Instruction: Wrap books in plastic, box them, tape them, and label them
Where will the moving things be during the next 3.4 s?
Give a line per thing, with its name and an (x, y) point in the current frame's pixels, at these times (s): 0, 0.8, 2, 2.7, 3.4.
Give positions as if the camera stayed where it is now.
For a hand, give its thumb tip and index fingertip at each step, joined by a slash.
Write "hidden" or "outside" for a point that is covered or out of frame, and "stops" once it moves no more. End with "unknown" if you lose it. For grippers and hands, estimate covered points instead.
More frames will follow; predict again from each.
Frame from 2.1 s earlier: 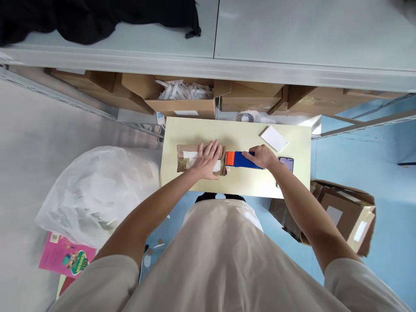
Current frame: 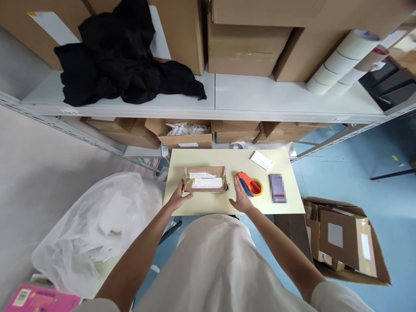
small cardboard box with white labels: (205, 179) (210, 186) (213, 177) (215, 181) (213, 176)
left hand: (193, 193)/(185, 177) (194, 186)/(190, 176) (200, 185)/(189, 174) (226, 200)/(226, 171) (223, 192)/(219, 165)
right hand: (231, 198)/(235, 178) (227, 187)/(226, 183) (230, 183)/(231, 180) (234, 176)/(232, 168) (244, 186)/(250, 179)

